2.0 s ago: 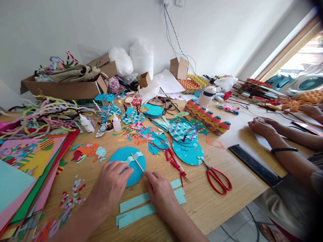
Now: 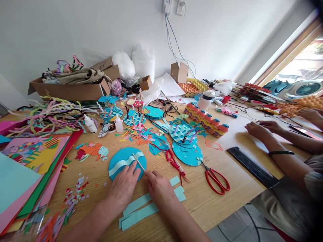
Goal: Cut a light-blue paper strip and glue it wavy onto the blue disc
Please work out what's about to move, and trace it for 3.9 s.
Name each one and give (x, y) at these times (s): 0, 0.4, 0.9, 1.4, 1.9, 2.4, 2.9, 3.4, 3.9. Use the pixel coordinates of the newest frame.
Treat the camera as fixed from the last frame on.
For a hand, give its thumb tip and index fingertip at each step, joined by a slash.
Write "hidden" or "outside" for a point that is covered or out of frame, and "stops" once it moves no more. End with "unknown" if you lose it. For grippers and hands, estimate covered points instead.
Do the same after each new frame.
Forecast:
thin wooden stick: (139, 163) (139, 162) (140, 159) (127, 170) (126, 171) (125, 171) stops
left hand: (129, 177)/(138, 176) (131, 176)/(139, 175) (133, 178)/(140, 175) (113, 173)/(114, 164) (115, 171)/(117, 165) (115, 171)/(117, 167) (114, 171)/(116, 168) (114, 171)/(116, 167) (115, 171)/(119, 163)
right hand: (152, 180)/(144, 176) (152, 179)/(144, 176) (152, 178)/(144, 169) (142, 193)/(132, 184) (140, 192)/(130, 184) stops

